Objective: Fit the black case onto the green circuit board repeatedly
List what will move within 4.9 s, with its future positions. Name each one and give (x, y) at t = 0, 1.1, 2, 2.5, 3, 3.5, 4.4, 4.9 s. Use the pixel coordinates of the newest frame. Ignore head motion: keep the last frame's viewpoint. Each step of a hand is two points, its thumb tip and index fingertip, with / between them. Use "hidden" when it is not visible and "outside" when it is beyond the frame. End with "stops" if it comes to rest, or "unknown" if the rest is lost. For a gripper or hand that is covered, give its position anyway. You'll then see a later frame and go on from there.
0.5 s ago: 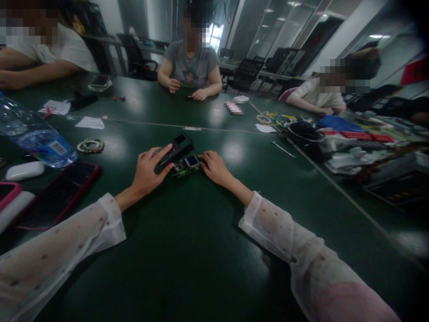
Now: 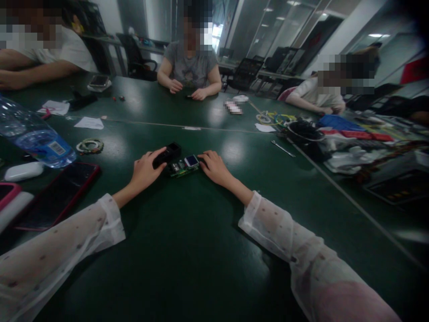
black plastic case: (167, 156) (167, 156) (180, 160) (181, 165) stops
left hand: (165, 163)/(165, 148) (164, 163)/(165, 148) (175, 171)/(177, 154) (178, 175)/(180, 158) stops

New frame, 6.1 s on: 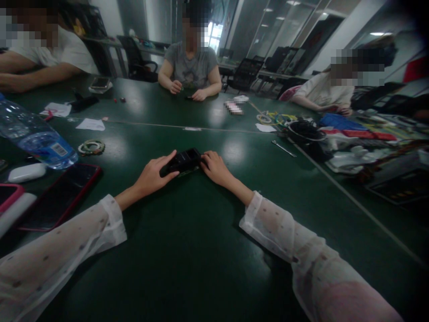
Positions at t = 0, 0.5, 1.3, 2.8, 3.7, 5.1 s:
black plastic case: (180, 162) (170, 150) (169, 156) (182, 165) stops
left hand: (177, 174)/(176, 150) (167, 161)/(160, 141) (167, 164)/(163, 146) (179, 177)/(181, 155) stops

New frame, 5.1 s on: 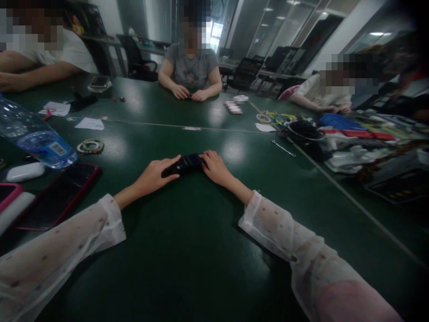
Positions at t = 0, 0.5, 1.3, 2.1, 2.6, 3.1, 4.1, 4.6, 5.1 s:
black plastic case: (182, 165) (179, 161) (168, 152) (169, 155) (169, 155) (169, 155) (175, 146) (183, 159) (182, 165)
left hand: (178, 176)/(180, 155) (176, 171)/(177, 150) (166, 161)/(163, 143) (166, 163)/(164, 146) (165, 164)/(164, 146) (166, 163)/(160, 145) (169, 163)/(161, 141) (177, 171)/(175, 150) (178, 175)/(178, 157)

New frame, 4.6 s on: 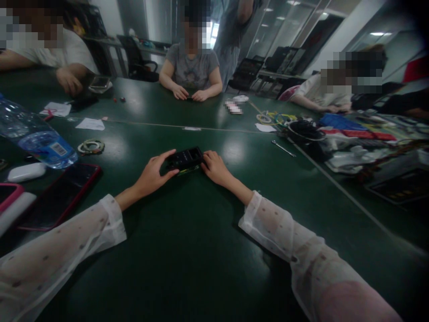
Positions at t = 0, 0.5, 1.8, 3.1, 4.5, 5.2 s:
black plastic case: (183, 159) (182, 165) (182, 165) (166, 142) (164, 152) (178, 153)
left hand: (177, 172)/(175, 151) (179, 175)/(179, 157) (178, 176)/(178, 156) (164, 158)/(154, 139) (163, 160)/(156, 147) (171, 166)/(167, 147)

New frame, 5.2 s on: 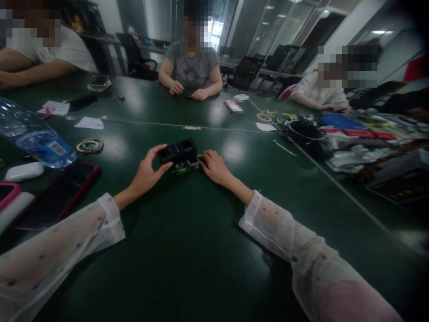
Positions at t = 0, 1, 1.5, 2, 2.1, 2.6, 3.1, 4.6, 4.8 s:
black plastic case: (178, 152) (178, 155) (178, 161) (178, 161) (177, 161) (178, 163) (186, 164) (190, 159) (196, 151)
left hand: (171, 165)/(166, 146) (173, 167)/(169, 145) (175, 171)/(173, 154) (175, 171)/(174, 154) (174, 171)/(174, 154) (173, 172)/(175, 154) (173, 168)/(177, 164) (175, 179)/(174, 154) (174, 178)/(176, 154)
right hand: (201, 162)/(198, 157) (202, 163)/(198, 158) (202, 163)/(198, 157) (202, 160)/(200, 150) (202, 160)/(202, 146) (196, 172)/(194, 154) (199, 160)/(198, 156) (194, 171)/(196, 156) (199, 161)/(201, 150)

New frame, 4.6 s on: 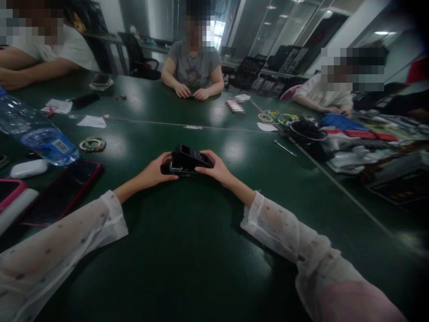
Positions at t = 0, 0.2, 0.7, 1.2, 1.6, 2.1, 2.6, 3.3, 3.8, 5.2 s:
black plastic case: (192, 158) (198, 150) (201, 154) (200, 153) (202, 146) (188, 156) (188, 160) (188, 163) (189, 162) (202, 154)
left hand: (177, 177)/(176, 153) (176, 177)/(178, 153) (178, 175)/(177, 159) (179, 175)/(174, 164) stops
right hand: (196, 170)/(198, 155) (200, 160)/(203, 149) (203, 162)/(209, 147) (204, 162)/(207, 148) (205, 157)/(213, 142) (197, 166)/(198, 149) (196, 167)/(195, 153) (191, 174)/(194, 153) (191, 173)/(194, 156) (202, 160)/(212, 145)

